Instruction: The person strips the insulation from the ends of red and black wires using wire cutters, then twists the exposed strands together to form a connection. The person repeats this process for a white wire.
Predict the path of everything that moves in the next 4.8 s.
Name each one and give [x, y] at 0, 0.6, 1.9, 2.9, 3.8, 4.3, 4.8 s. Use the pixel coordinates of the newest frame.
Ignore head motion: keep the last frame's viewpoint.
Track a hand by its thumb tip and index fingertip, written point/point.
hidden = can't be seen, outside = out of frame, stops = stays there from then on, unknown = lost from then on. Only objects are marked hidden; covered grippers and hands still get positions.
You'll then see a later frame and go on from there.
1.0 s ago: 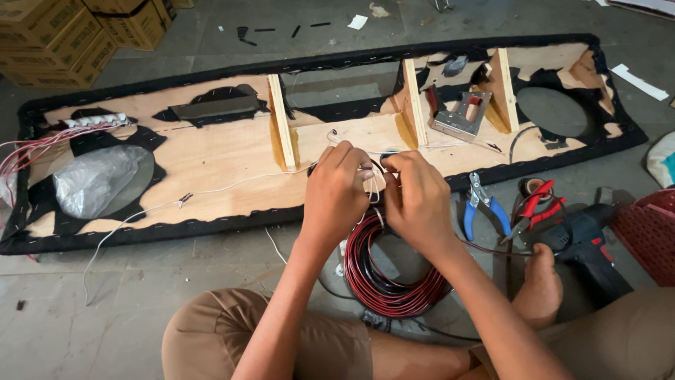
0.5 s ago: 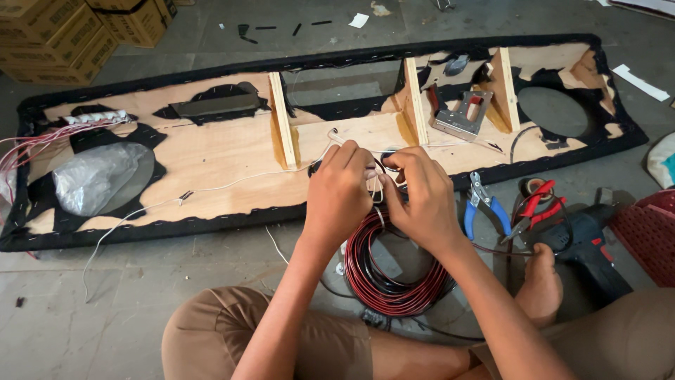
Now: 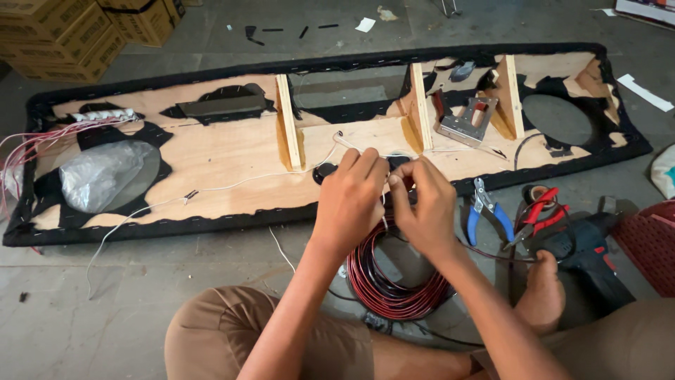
left hand: [374, 190]/[380, 174] [364, 187]/[375, 175] [363, 188]/[374, 177] [384, 175]/[377, 157] [378, 172]/[368, 151] [368, 157]/[365, 159] [376, 161]/[384, 159]
right hand: [398, 179]/[402, 179] [389, 188]/[396, 175] [393, 181]/[393, 181] [407, 176]/[400, 183] [405, 172]/[400, 169] stops

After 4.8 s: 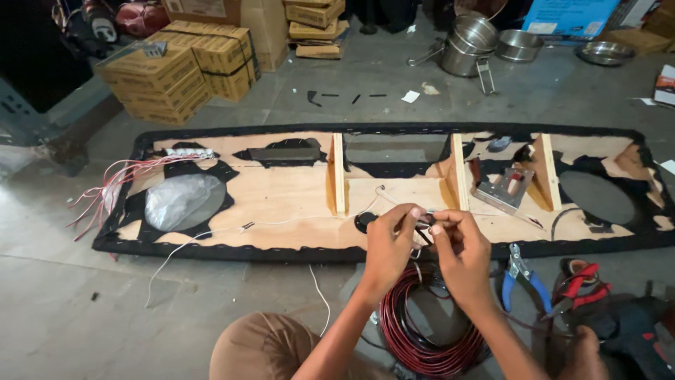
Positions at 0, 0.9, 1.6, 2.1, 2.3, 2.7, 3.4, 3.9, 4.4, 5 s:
red, black and white wire ends: [422, 228] [426, 233] [421, 233] [421, 234] [421, 232] [420, 237] [422, 233] [424, 243] stops
left hand: [416, 209]/[423, 208] [423, 224]/[424, 227] [417, 224]/[415, 226] [418, 226]/[416, 231] [417, 226]/[415, 230] [416, 229]/[414, 230] [420, 222]/[420, 226] [422, 230]/[423, 235] [416, 231]/[418, 237] [416, 232]/[417, 239]
right hand: [434, 226]/[436, 218] [435, 225]/[442, 224] [432, 225]/[432, 229] [426, 225]/[427, 225] [427, 228]/[428, 227] [424, 233]/[429, 229] [433, 231]/[435, 232] [434, 232]/[436, 233] [429, 236]/[425, 234] [425, 237]/[424, 235]

